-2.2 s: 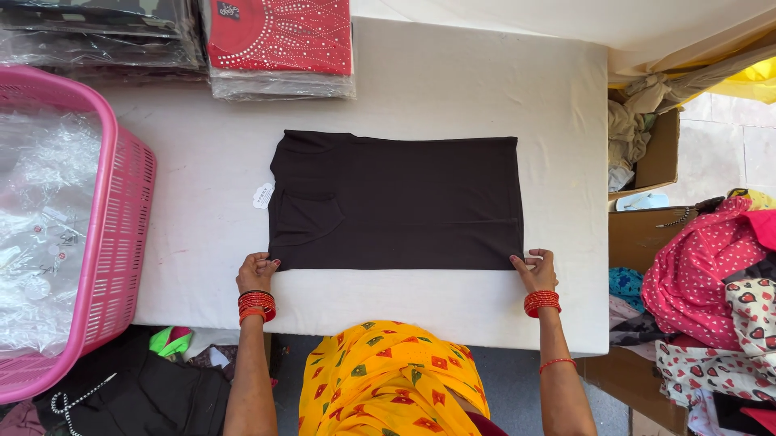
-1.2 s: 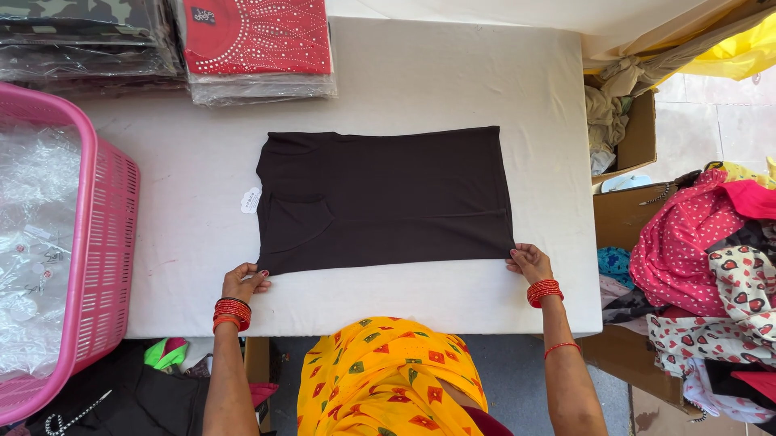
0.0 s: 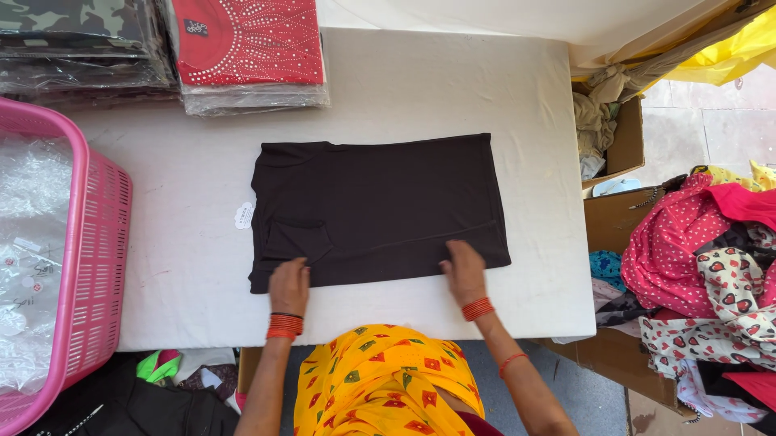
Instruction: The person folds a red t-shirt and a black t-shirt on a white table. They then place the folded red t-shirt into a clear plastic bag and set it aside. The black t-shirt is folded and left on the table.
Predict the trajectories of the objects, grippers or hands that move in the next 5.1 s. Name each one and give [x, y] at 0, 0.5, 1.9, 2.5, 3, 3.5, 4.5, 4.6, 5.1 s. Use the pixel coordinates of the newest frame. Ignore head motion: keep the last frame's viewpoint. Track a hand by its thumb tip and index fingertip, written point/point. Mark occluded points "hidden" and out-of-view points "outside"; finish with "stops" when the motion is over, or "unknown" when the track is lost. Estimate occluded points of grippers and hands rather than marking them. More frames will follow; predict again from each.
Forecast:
left hand: [305, 268]/[303, 260] [332, 277]/[330, 252] [281, 231]/[287, 216] [278, 236]/[288, 226] [292, 273]/[295, 260] [338, 264]/[319, 235] [287, 229]/[281, 214] [279, 208]/[279, 183] [293, 165]/[300, 160]
right hand: [444, 262]/[450, 244] [481, 238]/[497, 215] [455, 272]/[463, 248] [455, 271]/[462, 248] [455, 270]/[463, 247] [453, 270]/[462, 247] [484, 216]/[496, 191] [479, 195]/[483, 166] [483, 167]/[468, 145]

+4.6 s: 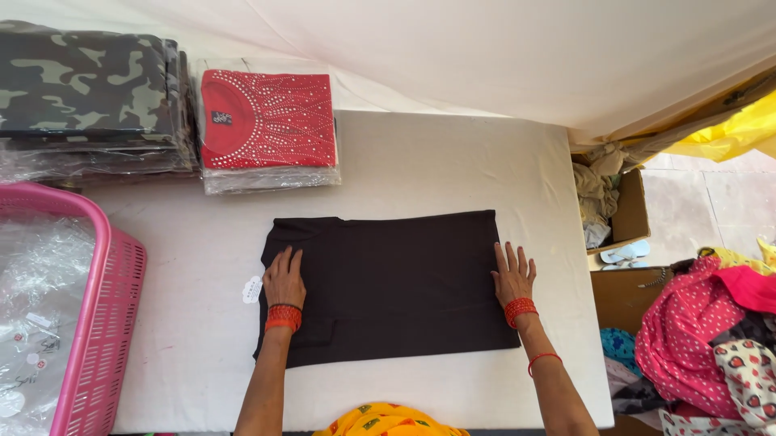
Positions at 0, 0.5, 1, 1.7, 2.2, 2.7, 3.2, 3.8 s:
black t-shirt: [387, 288] [393, 295] [395, 292] [393, 306] [390, 310] [388, 304] [395, 308] [394, 309]
left hand: [297, 274]/[299, 251] [313, 230]/[320, 226] [313, 249]/[323, 229] [299, 285]/[311, 273] [291, 301]/[300, 294] [286, 324]/[298, 319] [286, 266]/[263, 264] [280, 261]/[269, 268]
right hand: [495, 270]/[499, 242] [499, 241]/[483, 219] [497, 235]/[490, 224] [506, 285]/[494, 274] [507, 289]/[496, 278] [517, 299]/[498, 288] [501, 263]/[518, 256] [501, 266]/[510, 268]

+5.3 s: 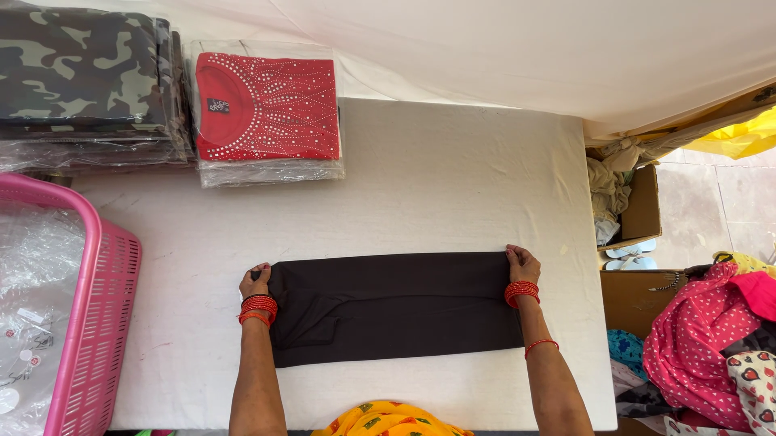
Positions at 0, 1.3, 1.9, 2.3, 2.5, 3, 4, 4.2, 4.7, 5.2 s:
left hand: [268, 265]/[268, 267] [281, 278]/[276, 266] [296, 313]/[299, 307] [302, 289]/[310, 274] [304, 272]/[323, 259] [313, 263]/[330, 252] [316, 275]/[326, 273] [310, 294]/[322, 287] [298, 336]/[313, 324] [304, 350]/[312, 327]
right hand: [509, 249]/[508, 246] [486, 264]/[506, 242] [342, 355]/[324, 348] [321, 346]/[301, 339] [323, 318]/[304, 306] [308, 331]/[290, 320] [300, 340]/[299, 311] [308, 348]/[306, 317] [410, 361]/[404, 341] [419, 356]/[420, 335]

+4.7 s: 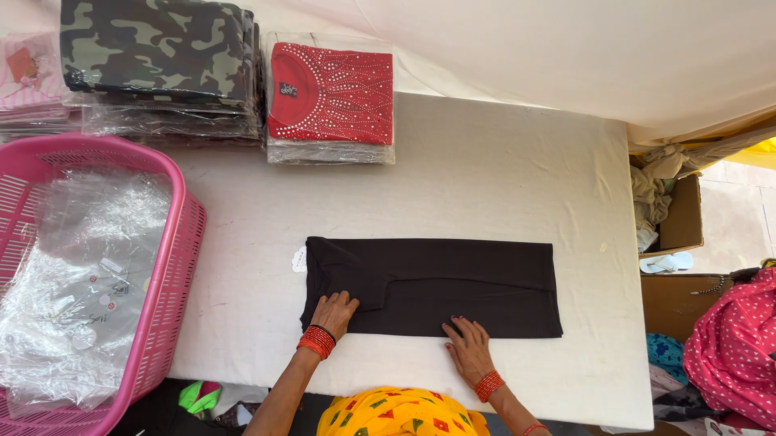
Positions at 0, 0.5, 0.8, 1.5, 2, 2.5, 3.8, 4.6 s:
black t-shirt: [432, 287] [428, 289] [423, 287] [423, 287] [423, 287] [419, 290] [371, 287] [366, 286]
left hand: [339, 312]/[354, 303] [347, 325]/[354, 304] [361, 262]/[353, 253] [345, 260]/[320, 241] [362, 274]/[344, 250] [403, 278]/[380, 254] [362, 311]/[389, 294] [291, 352]/[313, 349]
right hand: [446, 345]/[442, 326] [455, 343]/[456, 322] [464, 330]/[465, 309] [508, 301]/[524, 278] [529, 284]/[550, 267] [524, 284]/[546, 295] [381, 261]/[383, 249] [313, 292]/[325, 267]

